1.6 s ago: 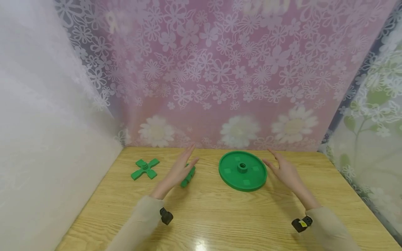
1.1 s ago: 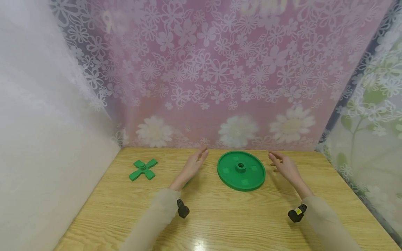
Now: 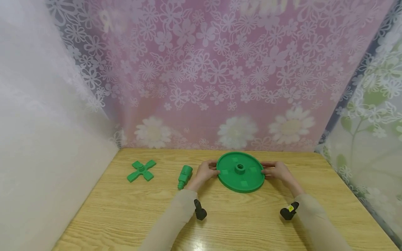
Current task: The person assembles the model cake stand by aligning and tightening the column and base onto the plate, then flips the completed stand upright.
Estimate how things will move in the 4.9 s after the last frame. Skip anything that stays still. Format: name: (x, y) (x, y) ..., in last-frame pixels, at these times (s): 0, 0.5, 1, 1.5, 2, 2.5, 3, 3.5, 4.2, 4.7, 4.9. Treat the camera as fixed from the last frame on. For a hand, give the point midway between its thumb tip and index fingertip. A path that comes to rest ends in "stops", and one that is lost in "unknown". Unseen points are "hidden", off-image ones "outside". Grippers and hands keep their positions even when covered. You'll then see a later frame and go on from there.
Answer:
round green plate: (241, 172) (240, 173) (239, 174) (237, 177) (233, 179) (231, 182) (229, 186) (225, 189) (222, 195) (219, 197) (219, 197)
left hand: (223, 166) (223, 167) (221, 168) (219, 170) (215, 173) (212, 176) (209, 179) (207, 182) (202, 187) (199, 189) (199, 189)
right hand: (264, 167) (264, 168) (263, 170) (261, 173) (258, 175) (256, 178) (254, 182) (252, 185) (249, 191) (246, 195) (247, 194)

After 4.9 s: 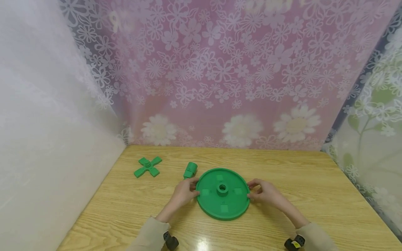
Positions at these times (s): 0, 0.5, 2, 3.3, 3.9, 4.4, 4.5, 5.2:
green threaded column: (190, 172) (190, 172) (190, 173) (194, 165) (206, 167) (218, 173) (220, 175) (223, 182)
left hand: (203, 186) (203, 185) (196, 160) (200, 155) (210, 158) (221, 165) (223, 167) (227, 175)

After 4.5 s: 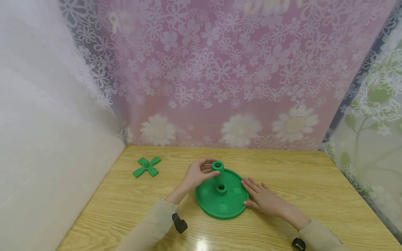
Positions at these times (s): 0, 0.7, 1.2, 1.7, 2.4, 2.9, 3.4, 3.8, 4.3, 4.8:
green threaded column: (219, 174) (221, 181) stops
left hand: (222, 166) (226, 175) (229, 175) stops

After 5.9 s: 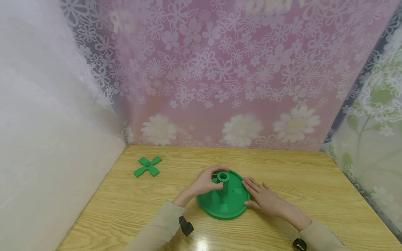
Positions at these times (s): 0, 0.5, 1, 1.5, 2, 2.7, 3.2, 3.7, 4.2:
left hand: (231, 176) (231, 177) (231, 177) (232, 177) (229, 174) (204, 160) (174, 153) (151, 153) (142, 164)

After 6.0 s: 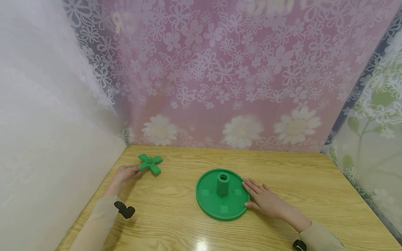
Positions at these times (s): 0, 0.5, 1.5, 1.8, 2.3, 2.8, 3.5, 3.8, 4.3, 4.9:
green cross-shaped base: (150, 163) (155, 157) (173, 153) (181, 154) (192, 156) (203, 160) (214, 163) (218, 168) (224, 170) (224, 172)
left hand: (144, 166) (151, 160) (167, 154) (174, 154) (186, 156) (196, 158) (210, 162) (214, 165) (218, 169) (217, 174)

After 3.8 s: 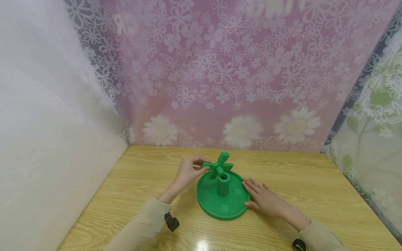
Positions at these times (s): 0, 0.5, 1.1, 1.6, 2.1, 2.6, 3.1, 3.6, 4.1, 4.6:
green cross-shaped base: (218, 167) (224, 169) (224, 170) (225, 171) (224, 174) stops
left hand: (214, 164) (218, 168) (218, 174) (219, 177) (217, 181) (217, 175) (216, 166) (217, 169) (223, 182) (216, 169)

